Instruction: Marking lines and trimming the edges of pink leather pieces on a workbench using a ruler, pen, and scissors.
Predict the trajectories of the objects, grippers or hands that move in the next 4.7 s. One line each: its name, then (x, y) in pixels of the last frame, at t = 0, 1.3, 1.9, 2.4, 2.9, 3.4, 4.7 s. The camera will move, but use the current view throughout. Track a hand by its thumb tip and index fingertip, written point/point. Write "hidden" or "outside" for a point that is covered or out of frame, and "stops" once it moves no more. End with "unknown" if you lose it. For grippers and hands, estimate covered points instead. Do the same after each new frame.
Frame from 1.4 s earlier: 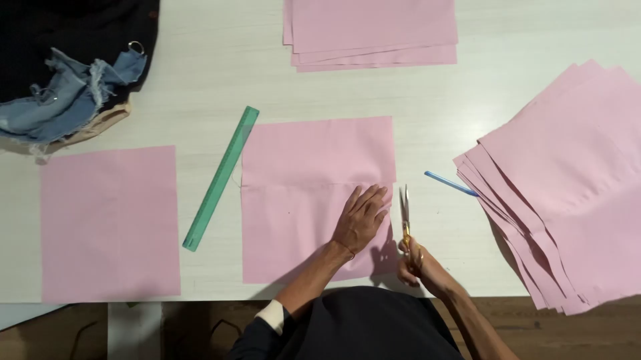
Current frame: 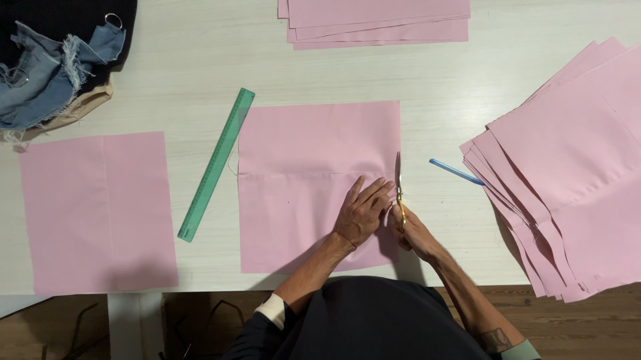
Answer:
gold-handled scissors: (400, 197) (400, 193) (402, 188) (405, 185) (406, 184) (405, 184) (404, 172)
left hand: (385, 203)/(387, 199) (385, 204)/(389, 194) (387, 204)/(388, 200) (392, 202)/(392, 188) (401, 201)/(404, 173) (400, 198)/(401, 170) (404, 209)/(400, 173)
right hand: (398, 207)/(393, 221) (396, 203)/(390, 216) (400, 194)/(390, 209) (410, 188)/(393, 203) (407, 189)/(399, 210) (412, 187)/(404, 209) (401, 178)/(390, 194)

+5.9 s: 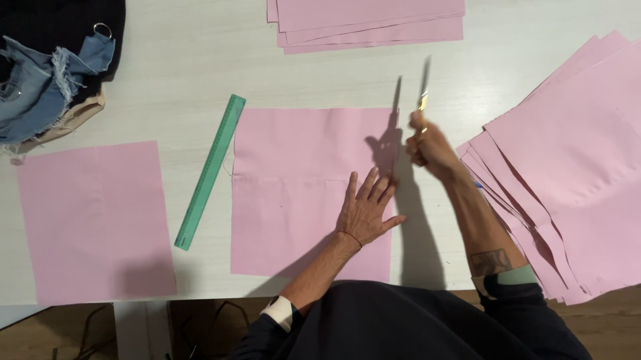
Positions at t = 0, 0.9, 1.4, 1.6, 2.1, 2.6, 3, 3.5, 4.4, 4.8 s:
gold-handled scissors: (423, 103) (488, 74) stops
green plastic ruler: (210, 172) (210, 172) (211, 176) (204, 178) (259, 191) (314, 219) (347, 210) (359, 200) (345, 203) (343, 217)
blue pen: (477, 184) (477, 184) (377, 207) (323, 252) (340, 190) (354, 210) (353, 239) (386, 226) (376, 234) (403, 240)
pink leather piece with central seam: (314, 193) (314, 182) (314, 182) (313, 182) (312, 173) (346, 188) (360, 190) (353, 203) stops
left hand: (403, 219)/(392, 183) (288, 150)/(281, 146) (211, 203)/(193, 193) (207, 202)/(193, 194) (251, 203)/(249, 185) (308, 228)/(297, 212) (328, 240)/(337, 226) (341, 251)/(322, 207) (330, 251)/(311, 211) (327, 249)/(311, 214)
right hand: (417, 110)/(406, 128) (460, 138)/(459, 126) (392, 205)/(391, 200) (345, 238)/(345, 226) (360, 168)/(344, 156) (375, 196)/(368, 181) (367, 219)/(364, 204) (402, 205)/(395, 193) (391, 212)/(380, 198) (395, 222)/(403, 199)

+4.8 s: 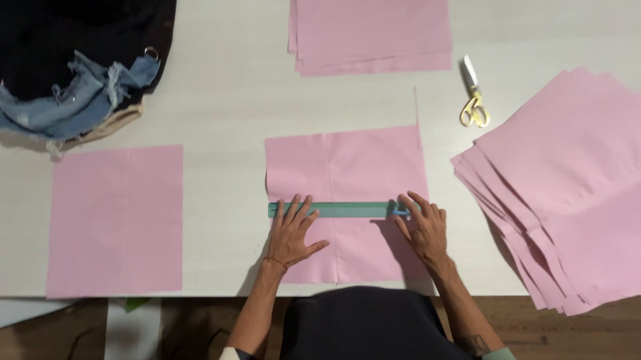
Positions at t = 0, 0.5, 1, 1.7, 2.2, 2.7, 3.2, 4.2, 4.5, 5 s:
green plastic ruler: (346, 209) (394, 216) (386, 209) (402, 190) (401, 190) (402, 189) (402, 188) (394, 190) (332, 194) (303, 201)
blue pen: (400, 213) (416, 170) (437, 145) (459, 186) (432, 204) (425, 208) (420, 200) (421, 199) (421, 197) (427, 196)
thin pink leather strip: (418, 118) (418, 118) (442, 108) (446, 102) stops
left hand: (329, 242)/(315, 208) (373, 216)/(366, 202) (365, 201)/(364, 179) (393, 190)/(397, 150) (392, 191)/(396, 151) (393, 191)/(397, 151) (393, 191)/(397, 151) (392, 194)/(389, 150) (328, 198)/(325, 154) (305, 205)/(302, 161)
right hand: (393, 218)/(401, 195) (416, 179)/(416, 168) (438, 150)/(451, 129) (449, 174)/(436, 173) (421, 191)/(425, 190) (413, 196)/(418, 197) (410, 187)/(418, 193) (413, 184)/(421, 191) stops

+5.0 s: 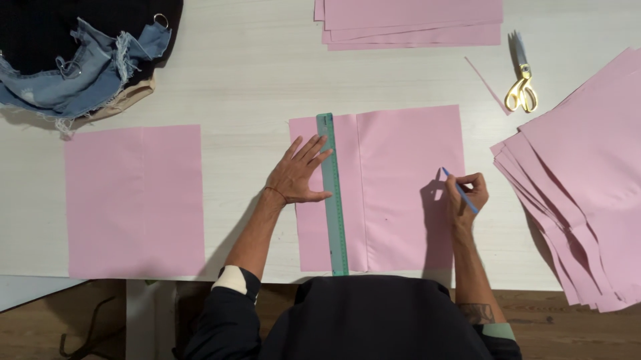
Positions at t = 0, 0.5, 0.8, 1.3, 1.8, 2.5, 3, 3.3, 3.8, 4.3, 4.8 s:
green plastic ruler: (333, 195) (329, 194) (328, 195) (328, 194) (329, 193) (330, 195) (376, 210) (372, 208) (376, 191) stops
blue pen: (460, 190) (363, 194) (355, 195) (355, 194) (357, 196) (384, 184) (465, 228) (434, 237) (426, 230) (430, 229) (432, 229)
left hand: (331, 197)/(330, 150) (328, 198)/(326, 151) (327, 198)/(327, 152) (328, 199)/(326, 152) (329, 197)/(326, 151) (328, 198)/(325, 151) (348, 240)/(331, 207) (349, 242)/(335, 206) (362, 224)/(343, 189) (363, 222)/(343, 189) (366, 226)/(352, 194)
right hand: (451, 177)/(457, 183) (353, 181)/(360, 186) (345, 182)/(356, 188) (345, 181)/(356, 187) (345, 184)/(356, 189) (371, 172)/(378, 176) (465, 213)/(457, 206) (444, 220)/(437, 208) (447, 210)/(433, 194) stops

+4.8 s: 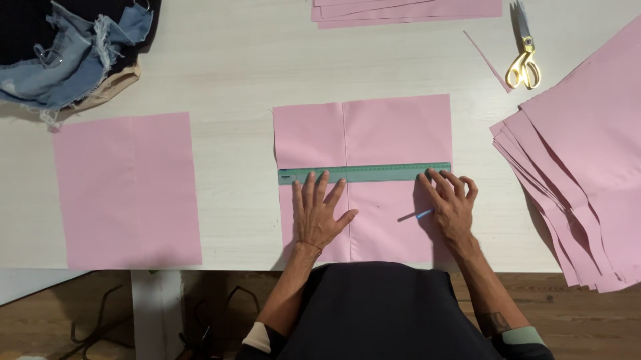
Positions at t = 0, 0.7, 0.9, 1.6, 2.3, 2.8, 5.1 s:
green plastic ruler: (365, 174) (363, 176) (366, 176) (367, 176) (363, 183) (344, 191) (243, 159)
blue pen: (424, 214) (441, 210) (387, 163) (303, 163) (522, 161) (448, 204) hidden
pink leather piece with off-centre seam: (599, 155) (599, 155) (599, 155) (599, 155) (599, 155) (599, 155) (377, 87)
left hand: (357, 212)/(342, 181) (357, 216)/(343, 182) (356, 216)/(344, 181) (357, 215)/(338, 189) (354, 218)/(342, 189) (318, 217)/(310, 196) (396, 173)/(406, 158)
right hand: (439, 193)/(422, 178) (428, 182)/(426, 174) (365, 159)/(369, 157) (296, 167)/(302, 163) (505, 160)/(506, 161) (426, 211)/(440, 207) unknown

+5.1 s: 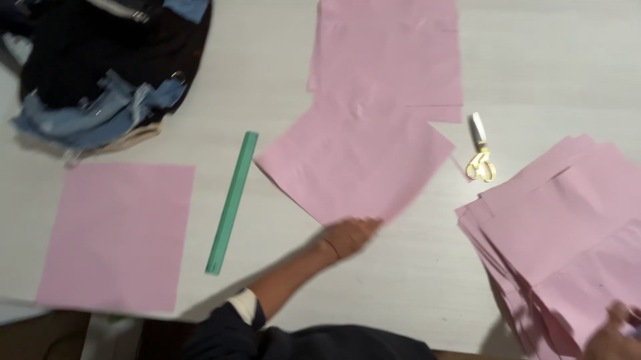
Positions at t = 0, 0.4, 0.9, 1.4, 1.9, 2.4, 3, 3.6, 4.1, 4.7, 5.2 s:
green plastic ruler: (231, 203) (231, 203) (236, 208) (238, 214) (231, 211) (344, 227) (355, 211) (354, 208) (359, 209) (372, 192) (355, 237)
blue pen: hidden (431, 247) (413, 243) (413, 260) (472, 271) (454, 259) (419, 243) (419, 239) (426, 227) (439, 225) (432, 238)
pink leather piece with off-centre seam: (356, 160) (356, 217) (355, 221) (352, 237) (353, 239) (353, 239) (353, 239) (353, 239) (351, 236) (344, 217) (349, 236)
left hand: (366, 234)/(376, 220) (384, 300)/(389, 280) (236, 240)/(219, 225) (234, 248)/(218, 234) (221, 237)/(216, 229) (329, 239)/(324, 217) (330, 237)/(322, 213) (331, 238)/(325, 214) (327, 230)/(325, 206) (351, 269)/(347, 223) (337, 278)/(332, 254)

